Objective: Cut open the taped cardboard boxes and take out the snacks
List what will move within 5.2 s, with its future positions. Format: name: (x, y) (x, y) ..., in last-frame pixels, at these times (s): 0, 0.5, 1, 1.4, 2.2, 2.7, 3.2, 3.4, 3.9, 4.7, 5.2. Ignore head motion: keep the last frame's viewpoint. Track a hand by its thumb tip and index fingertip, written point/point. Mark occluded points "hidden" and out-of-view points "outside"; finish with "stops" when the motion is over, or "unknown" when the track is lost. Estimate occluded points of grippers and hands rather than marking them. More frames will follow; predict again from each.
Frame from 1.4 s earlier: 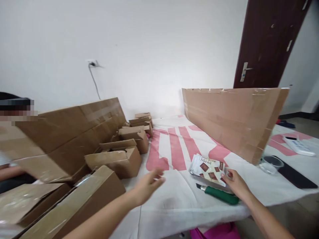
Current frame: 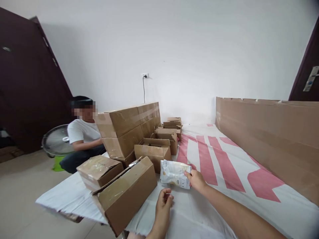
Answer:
white and brown snack packets: (175, 174) (150, 193) (150, 193) (150, 193) (150, 193) (150, 193) (150, 193) (150, 193) (150, 193) (154, 190) (149, 176)
taped cardboard box: (127, 193) (127, 193) (127, 193) (130, 195) (204, 215) (204, 219) (204, 217) (203, 216) (205, 222) (204, 216) (203, 215)
green utility knife: (253, 227) (253, 227) (253, 227) (253, 227) (265, 232) (214, 209) (248, 202) (274, 199) (257, 218) outside outside
left hand: (174, 195)/(170, 192) (173, 194)/(171, 197) (141, 197)/(139, 186) (113, 214)/(113, 197) (182, 230)/(182, 208) (182, 234)/(181, 215) (180, 232)/(181, 215) (179, 226)/(173, 197) (183, 232)/(183, 229) (146, 206)/(147, 189) (140, 172)/(143, 166)
right hand: (183, 171)/(185, 177) (169, 185)/(170, 175) outside/(184, 222) outside/(185, 225) (272, 236)/(264, 226) (221, 208)/(207, 193) (253, 198)/(241, 194) (278, 197)/(270, 194) (265, 223)/(255, 211) (242, 229)/(236, 219) (240, 229)/(236, 227)

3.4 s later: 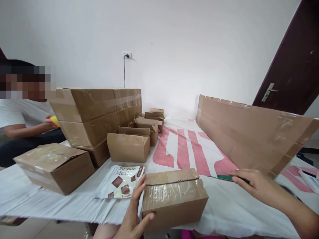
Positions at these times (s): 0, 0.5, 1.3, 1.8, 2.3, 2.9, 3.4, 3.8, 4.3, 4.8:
white and brown snack packets: (121, 182) (121, 182) (127, 180) (123, 166) (122, 169) stops
green utility knife: (229, 178) (216, 194) (242, 209) stops
left hand: (151, 209)/(147, 185) (154, 214)/(154, 212) (117, 197)/(120, 180) (112, 162)/(116, 157) (150, 187)/(156, 177) (170, 182)/(173, 182) (170, 183)/(173, 182) stops
right hand: (233, 178)/(227, 176) (221, 198)/(216, 190) (205, 205)/(201, 198) (203, 205)/(200, 204) (203, 201)/(200, 202) (186, 176)/(183, 166) (190, 184)/(184, 189) (192, 190)/(187, 194) (195, 188)/(192, 190) (191, 179)/(187, 180)

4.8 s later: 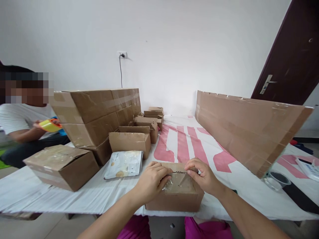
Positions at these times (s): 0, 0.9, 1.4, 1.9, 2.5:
left hand: (171, 176)/(173, 175) (170, 184)/(176, 182) (170, 178)/(173, 178) (179, 178)/(183, 183) (154, 193)/(155, 193)
right hand: (188, 170)/(185, 171) (184, 190)/(180, 190) (189, 179)/(188, 181) (188, 192)/(192, 189) (191, 197)/(188, 199)

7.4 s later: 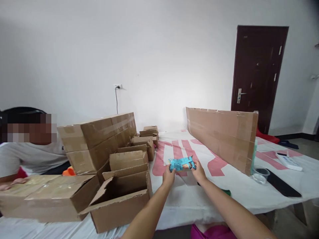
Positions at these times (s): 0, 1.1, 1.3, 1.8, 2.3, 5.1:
taped cardboard box: (121, 200) (126, 191) (127, 190) (128, 177) (131, 170) (134, 158)
blue snack packets: (182, 165) (182, 211) (182, 211) (182, 211) (182, 211) hidden
open cardboard box: (129, 160) (129, 160) (131, 154) (132, 148) (133, 145) (138, 144)
open cardboard box: (143, 145) (143, 145) (143, 145) (144, 142) (146, 140) (141, 137)
right hand: (190, 166)/(191, 161) (192, 218)/(189, 197) (193, 218)/(189, 197) (193, 219)/(189, 198) (193, 219)/(189, 198) (147, 151)/(148, 149)

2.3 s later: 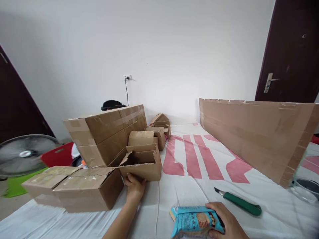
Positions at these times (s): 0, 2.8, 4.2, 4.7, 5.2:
taped cardboard box: (142, 165) (144, 153) stops
blue snack packets: (196, 222) hidden (151, 160) (141, 160) (141, 160)
open cardboard box: (161, 119) (167, 124) stops
left hand: (145, 178)/(128, 173) (149, 165)/(142, 156) (144, 173)/(149, 162) (107, 173)/(108, 167) (62, 181)/(53, 187)
right hand: (211, 235)/(205, 207) (157, 146)/(158, 143) (183, 168)/(182, 169) stops

